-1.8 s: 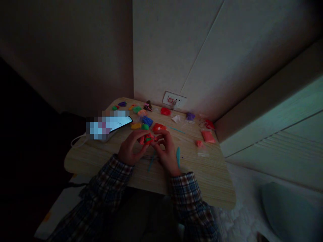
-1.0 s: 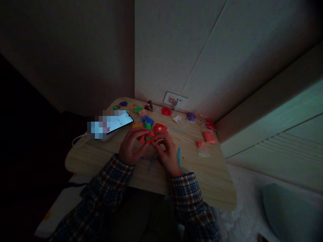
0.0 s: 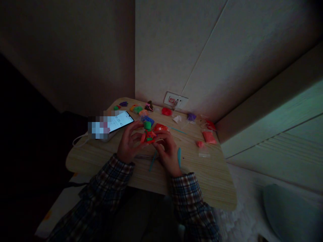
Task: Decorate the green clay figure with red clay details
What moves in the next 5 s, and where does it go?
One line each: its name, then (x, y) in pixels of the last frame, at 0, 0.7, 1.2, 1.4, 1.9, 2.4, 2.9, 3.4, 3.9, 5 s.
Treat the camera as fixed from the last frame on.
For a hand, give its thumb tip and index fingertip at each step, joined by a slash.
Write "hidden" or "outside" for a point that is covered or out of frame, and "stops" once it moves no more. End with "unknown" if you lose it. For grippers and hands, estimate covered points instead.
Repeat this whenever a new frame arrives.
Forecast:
green and red clay figure: (149, 135) (149, 135) (153, 143) (152, 143) (156, 138) (154, 140) (149, 139) stops
left hand: (149, 144)/(140, 122) (148, 143)/(141, 123) (144, 140)/(151, 130) (143, 139)/(151, 132) (147, 139)/(145, 134) (147, 140)/(150, 137) (145, 142)/(147, 130) (144, 143)/(146, 128) (149, 142)/(146, 128) (147, 140)/(148, 129)
right hand: (153, 143)/(153, 141) (153, 143)/(155, 141) (159, 139)/(156, 129) (157, 140)/(155, 134) (160, 138)/(161, 133) (155, 139)/(158, 134) (152, 141)/(154, 135) (157, 139)/(155, 138) (159, 143)/(154, 143) (157, 147)/(151, 150)

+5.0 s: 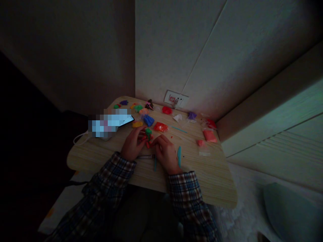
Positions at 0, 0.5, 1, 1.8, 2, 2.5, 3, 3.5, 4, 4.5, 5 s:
green and red clay figure: (148, 138) (148, 137) (149, 138) (142, 130) (139, 131) (140, 131) (146, 135) (149, 138) (155, 135) (153, 133) (152, 131)
left hand: (147, 139)/(148, 127) (145, 139)/(148, 128) (146, 139)/(148, 128) (141, 130)/(142, 126) (139, 130)/(140, 125) (139, 131)/(142, 127) (146, 134)/(146, 128) (148, 136)/(148, 128) (152, 144)/(150, 127) (150, 139)/(147, 126) (149, 140)/(144, 122)
right hand: (157, 145)/(151, 148) (154, 148)/(149, 151) (157, 145)/(151, 148) (158, 141)/(153, 132) (157, 145)/(148, 130) (156, 146)/(147, 130) (150, 144)/(155, 126) (146, 146)/(152, 125) (150, 143)/(159, 124) (149, 144)/(159, 124) (166, 135)/(163, 124)

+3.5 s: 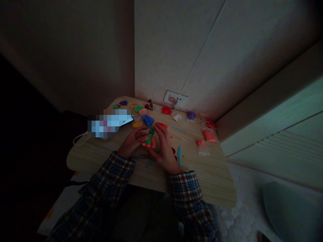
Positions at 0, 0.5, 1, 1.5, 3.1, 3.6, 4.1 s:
green and red clay figure: (149, 138) (155, 135) (153, 133) (152, 131) (161, 134) stops
left hand: (148, 137)/(148, 128) (152, 144)/(150, 127) (150, 139)/(147, 126) (149, 140)/(143, 122) (148, 139)/(146, 126) (147, 141)/(148, 126) (148, 138)/(147, 126)
right hand: (146, 147)/(152, 126) (150, 143)/(159, 124) (149, 144)/(159, 124) (166, 135)/(163, 124) unknown

